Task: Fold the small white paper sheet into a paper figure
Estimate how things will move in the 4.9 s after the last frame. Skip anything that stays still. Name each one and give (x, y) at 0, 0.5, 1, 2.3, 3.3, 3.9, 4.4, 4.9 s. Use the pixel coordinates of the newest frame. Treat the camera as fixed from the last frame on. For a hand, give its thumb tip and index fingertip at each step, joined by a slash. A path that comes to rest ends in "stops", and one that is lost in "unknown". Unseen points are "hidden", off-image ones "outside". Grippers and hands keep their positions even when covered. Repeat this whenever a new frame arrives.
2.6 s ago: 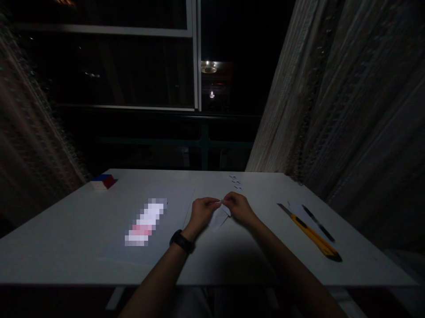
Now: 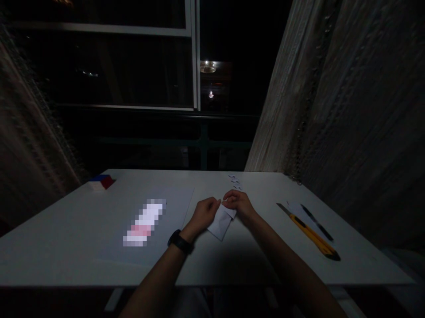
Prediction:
small folded white paper: (222, 221) (220, 217) (220, 217) (218, 221) (221, 226) (222, 222) (222, 219) (221, 212)
left hand: (221, 202)/(218, 211) (218, 202)/(218, 209) (217, 201)/(216, 209) (223, 210)/(220, 213) (225, 211)/(220, 217) (222, 206)/(220, 214) (221, 204)/(218, 210) (218, 200)/(217, 205)
right hand: (223, 204)/(226, 200) (221, 201)/(224, 196) (221, 201)/(225, 200) (220, 205)/(222, 209) (221, 206)/(228, 210) (222, 209)/(224, 203) (224, 201)/(225, 202) (229, 194)/(228, 193)

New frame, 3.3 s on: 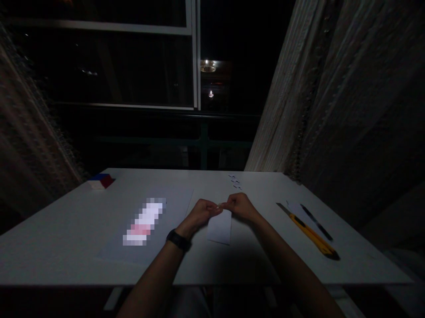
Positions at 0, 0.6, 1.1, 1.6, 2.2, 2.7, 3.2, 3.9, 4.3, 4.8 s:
small folded white paper: (220, 225) (221, 221) (221, 218) (221, 211) (221, 210) (222, 212) (223, 214) (213, 215) stops
left hand: (224, 210)/(219, 216) (221, 205)/(219, 213) (220, 203)/(218, 209) (217, 199)/(216, 204) (215, 197)/(216, 202) (217, 199)/(217, 202) (217, 197)/(218, 203) (212, 194)/(211, 203) (215, 195)/(215, 201) (218, 196)/(218, 204)
right hand: (220, 205)/(227, 209) (221, 208)/(223, 202) (223, 200)/(224, 201) (228, 193)/(228, 192) (227, 198)/(224, 190) (225, 201)/(225, 192) (224, 198)/(225, 194) (219, 201)/(216, 199) (223, 198)/(218, 199) (219, 203)/(221, 199)

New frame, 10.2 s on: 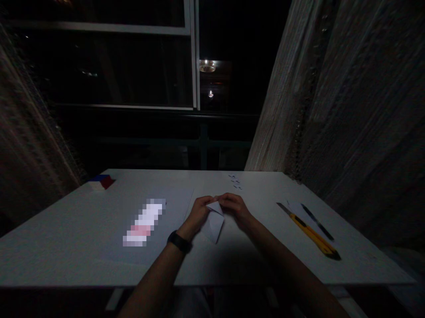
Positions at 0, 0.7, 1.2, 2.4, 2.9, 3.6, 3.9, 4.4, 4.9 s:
small folded white paper: (214, 221) (214, 222) (213, 220) (214, 211) (215, 211) (213, 215) (214, 219) (211, 222) (210, 223)
left hand: (220, 200)/(218, 206) (219, 200)/(217, 206) (217, 196)/(215, 204) (216, 199)/(215, 194) (216, 199)/(215, 195) (219, 202)/(216, 199) (221, 206)/(217, 205) stops
right hand: (220, 203)/(220, 202) (218, 205)/(220, 203) (216, 207)/(221, 202) (220, 202)/(224, 202) (218, 204)/(221, 199) (218, 208)/(220, 201) (219, 210)/(220, 203) (216, 211)/(221, 213) (216, 213)/(220, 214)

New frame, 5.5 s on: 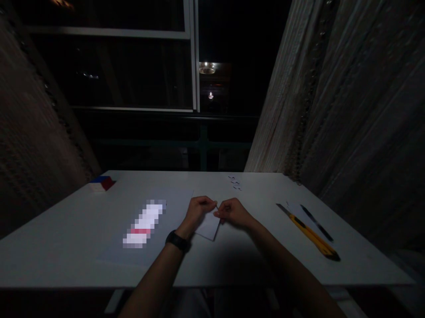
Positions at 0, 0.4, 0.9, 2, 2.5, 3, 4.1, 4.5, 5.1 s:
small folded white paper: (209, 224) (211, 222) (214, 218) (220, 220) (218, 219) (215, 213) (224, 224) (227, 227) (223, 225)
left hand: (217, 205)/(215, 206) (218, 201)/(216, 205) (217, 200)/(216, 206) (221, 205)/(221, 206) (220, 203)/(218, 207) (214, 200)/(213, 201) (222, 212)/(214, 217) (227, 217)/(219, 221) (224, 211)/(216, 216)
right hand: (214, 214)/(219, 216) (216, 210)/(220, 213) (219, 208)/(223, 210) (222, 198)/(228, 207) (219, 199)/(225, 209) (218, 204)/(223, 210) (221, 208)/(223, 208) (219, 209)/(222, 211) (220, 211)/(224, 212)

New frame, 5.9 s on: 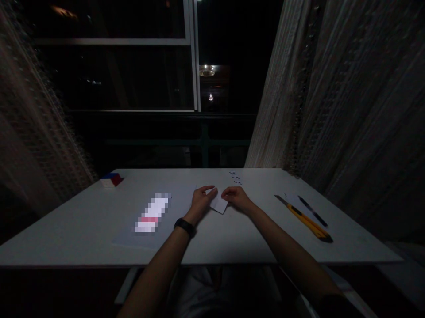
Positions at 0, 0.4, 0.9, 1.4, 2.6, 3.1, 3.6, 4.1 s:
left hand: (217, 191)/(215, 188) (216, 193)/(214, 189) (220, 195)/(219, 189) (219, 193)/(219, 189) (219, 192)/(218, 194) (222, 191)/(223, 196) (219, 192)/(218, 192) (219, 193)/(218, 192)
right hand: (222, 198)/(223, 197) (226, 189)/(228, 179) (226, 193)/(226, 188) (230, 194)/(228, 190) (225, 195)/(225, 181) (226, 192)/(225, 185) (226, 184)/(225, 190) (223, 188)/(224, 194)

